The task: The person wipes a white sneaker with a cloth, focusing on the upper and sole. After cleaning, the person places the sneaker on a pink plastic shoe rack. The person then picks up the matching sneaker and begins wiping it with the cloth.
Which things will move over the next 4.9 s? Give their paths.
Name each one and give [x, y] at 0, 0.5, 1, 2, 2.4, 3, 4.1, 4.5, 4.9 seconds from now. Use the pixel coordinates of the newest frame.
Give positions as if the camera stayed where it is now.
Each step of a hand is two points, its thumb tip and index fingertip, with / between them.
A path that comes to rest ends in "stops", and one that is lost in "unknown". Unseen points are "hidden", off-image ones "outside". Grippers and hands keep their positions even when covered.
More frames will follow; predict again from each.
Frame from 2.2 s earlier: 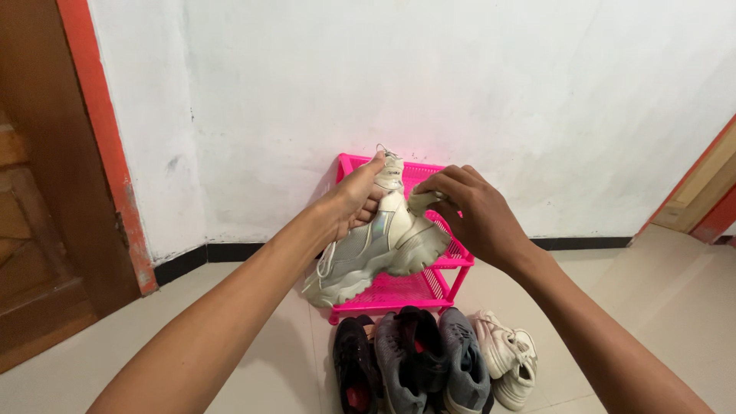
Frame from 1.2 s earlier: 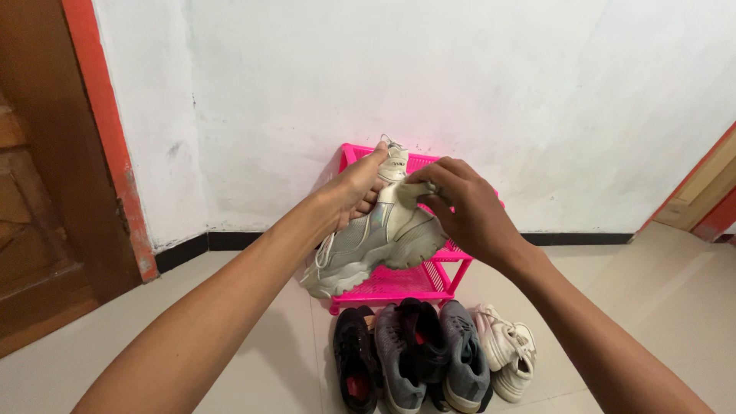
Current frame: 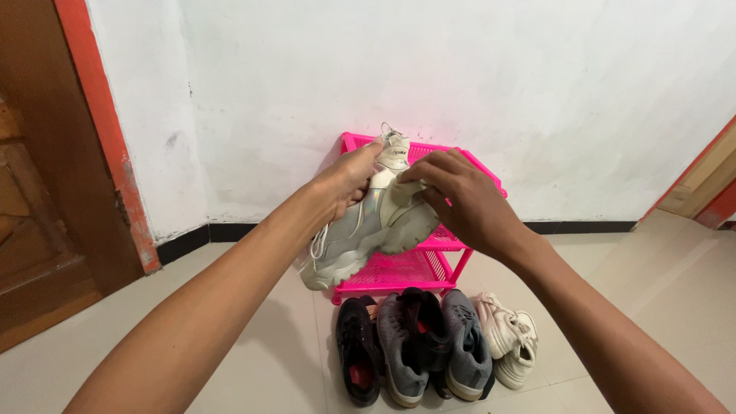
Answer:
white and grey chunky sneaker: [366, 230] [369, 230] [369, 227] [375, 227] [366, 221] [360, 215] [356, 191] [361, 192] [342, 181]
small beige cloth: [407, 189] [424, 181] [404, 181] [405, 168] [388, 208] [406, 151] [356, 232] [382, 160] [344, 244]
left hand: [380, 138]/[394, 176] [383, 140]/[390, 178] [387, 143]/[397, 160] [385, 146]/[389, 148] [352, 106]/[375, 153] [359, 143]/[364, 146] [341, 126]/[343, 130] [336, 119]/[338, 121] [316, 119]/[317, 122]
right hand: [420, 194]/[404, 181] [428, 189]/[423, 171] [419, 186]/[406, 170] [417, 175]/[410, 165] [393, 224]/[387, 209] [412, 164]/[409, 148] [362, 240]/[355, 234] [389, 169]/[388, 155] [358, 254]/[350, 241]

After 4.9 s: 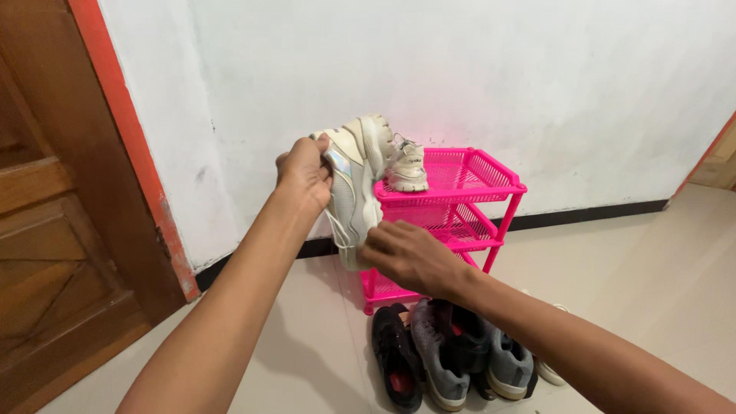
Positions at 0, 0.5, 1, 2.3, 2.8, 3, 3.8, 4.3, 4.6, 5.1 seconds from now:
white and grey chunky sneaker: [354, 193] [356, 225] [339, 233] [354, 240] [347, 243] [351, 246] [346, 245] [346, 245] [348, 248] [350, 233]
small beige cloth: [361, 255] [397, 156] [376, 196] [384, 184] [383, 184] [384, 190] [367, 195] [358, 202] [363, 192] [364, 200]
left hand: [324, 137]/[326, 140] [347, 159]/[354, 163] [355, 175]/[355, 180] [348, 154]/[366, 201] [348, 151]/[366, 199] [351, 157]/[369, 199] [358, 160]/[362, 192] [354, 149]/[369, 180] [345, 147]/[370, 182] [347, 150]/[355, 165]
right hand: [376, 264]/[367, 252] [397, 165]/[398, 150] [384, 205]/[376, 193] [388, 189]/[378, 180] [387, 190]/[376, 174] [386, 197]/[374, 182] [377, 202]/[362, 189] [369, 208]/[352, 195] [375, 199]/[365, 186] [368, 206]/[361, 194]

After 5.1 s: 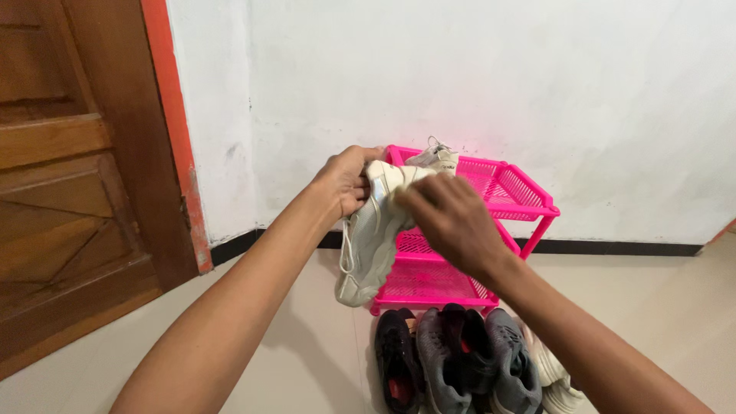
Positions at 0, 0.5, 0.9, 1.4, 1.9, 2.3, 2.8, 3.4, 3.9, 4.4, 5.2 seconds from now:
white and grey chunky sneaker: [375, 232] [374, 209] [376, 218] [371, 211] [358, 213] [364, 231] [379, 243] [398, 253] [401, 266] [425, 197] [437, 223]
small beige cloth: [398, 202] [380, 232] [413, 168] [386, 210] [410, 188] [444, 163] [427, 198] [446, 212] [450, 223] [522, 169] [526, 210]
left hand: [383, 148]/[389, 165] [366, 142]/[363, 152] [367, 147]/[367, 157] [353, 143]/[350, 153] [347, 146]/[348, 151] [386, 168]/[387, 175] [404, 145]/[409, 172] [427, 226]/[426, 225] [436, 241]/[428, 222] [346, 134]/[345, 144] [409, 235]/[377, 202]
right hand: [401, 209]/[396, 196] [395, 245]/[383, 231] [420, 179]/[418, 167] [388, 214]/[388, 207] [418, 196]/[419, 174] [443, 159]/[447, 137] [408, 223]/[403, 181] [419, 244]/[413, 215] [430, 264]/[438, 244] [490, 196]/[490, 187] [503, 219]/[498, 200]

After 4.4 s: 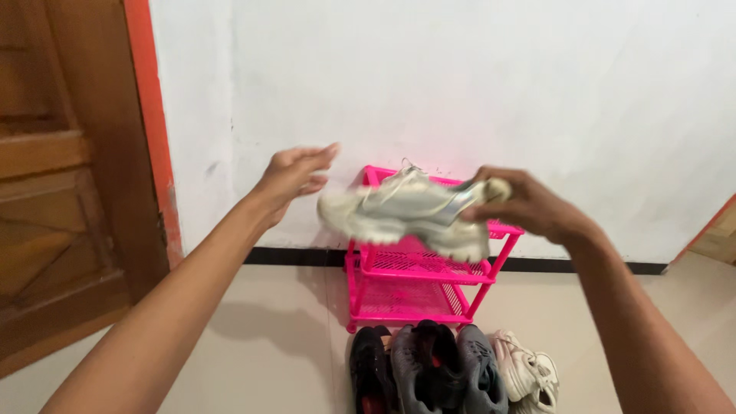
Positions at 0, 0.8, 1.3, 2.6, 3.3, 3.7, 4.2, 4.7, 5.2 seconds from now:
white and grey chunky sneaker: [407, 214] [419, 239] [380, 292] [349, 302] [374, 313] [377, 306] [369, 313] [361, 307] [359, 306]
small beige cloth: [496, 190] [503, 229] [431, 269] [391, 298] [439, 315] [380, 328] [435, 319] [421, 318] [383, 329]
left hand: [336, 154]/[335, 163] [390, 248]/[363, 217] [354, 278]/[354, 289] [336, 320]/[305, 309] [347, 328]/[321, 307] [346, 329]/[325, 308] [340, 330]/[321, 308] [328, 327]/[311, 305] [333, 327]/[309, 310]
right hand: [467, 214]/[468, 206] [481, 237]/[477, 219] [434, 275]/[438, 258] [387, 303]/[398, 290] [437, 317]/[447, 302] [382, 340]/[383, 309] [436, 322]/[444, 301] [422, 322]/[429, 300] [379, 336]/[387, 314]

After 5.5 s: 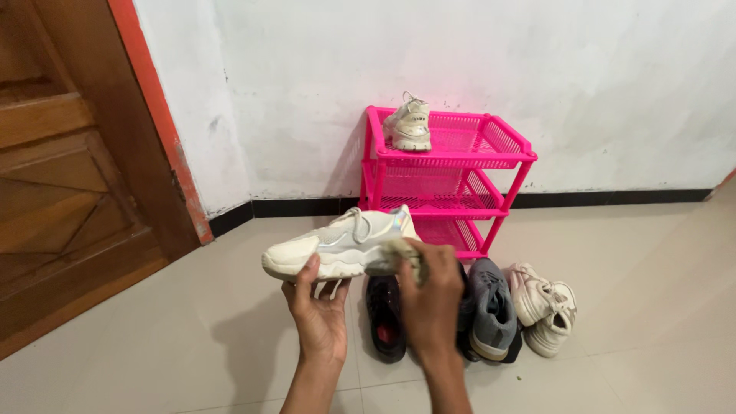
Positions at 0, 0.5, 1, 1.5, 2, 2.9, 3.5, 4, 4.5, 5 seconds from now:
white and grey chunky sneaker: [345, 246] [346, 248] [340, 247] [335, 242] [363, 253] [409, 262] [349, 247] [325, 237] [330, 236] [324, 237]
small beige cloth: [405, 254] [413, 255] [364, 264] [382, 262] [409, 257] [434, 261] [451, 263] [386, 260] [438, 252] [407, 253]
left hand: [311, 265]/[299, 251] [313, 264]/[303, 251] [306, 260]/[301, 247] [346, 262]/[295, 250] [394, 287]/[315, 247] [361, 256]/[395, 249] [326, 255]/[337, 244] [336, 256]/[330, 234] [332, 253]/[325, 231] [336, 256]/[316, 234]
right hand: [404, 261]/[410, 241] [410, 257]/[420, 243] [363, 269]/[369, 249] [373, 260]/[378, 250] [404, 254]/[399, 245] [462, 269]/[423, 254] [458, 251]/[449, 229] [387, 265]/[386, 236] [435, 249]/[445, 236] [405, 256]/[410, 236]

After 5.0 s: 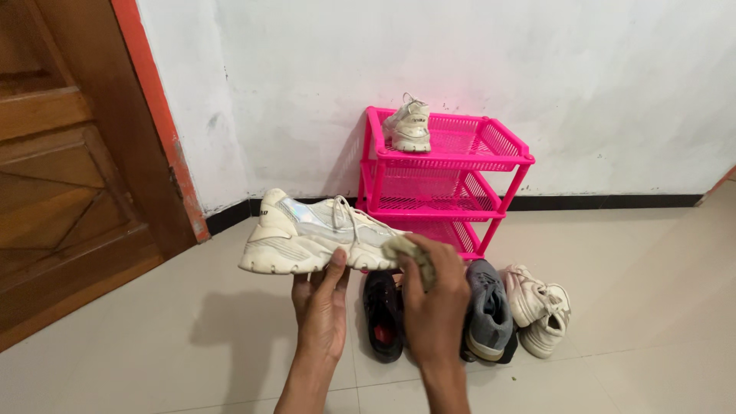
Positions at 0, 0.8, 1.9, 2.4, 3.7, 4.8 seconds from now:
white and grey chunky sneaker: [327, 237] [330, 239] [400, 271] [361, 245] [340, 243] [334, 246]
small beige cloth: [409, 254] [420, 255] [491, 257] [404, 258] [401, 260] [436, 257]
left hand: [339, 256]/[319, 234] [348, 255]/[336, 235] [405, 297]/[396, 272] [387, 285]/[376, 257] [356, 269]/[323, 242] [304, 260]/[310, 244]
right hand: [407, 257]/[413, 237] [416, 256]/[423, 239] [483, 254]/[493, 244] [399, 262]/[403, 241] [403, 266]/[406, 243] [433, 256]/[440, 241]

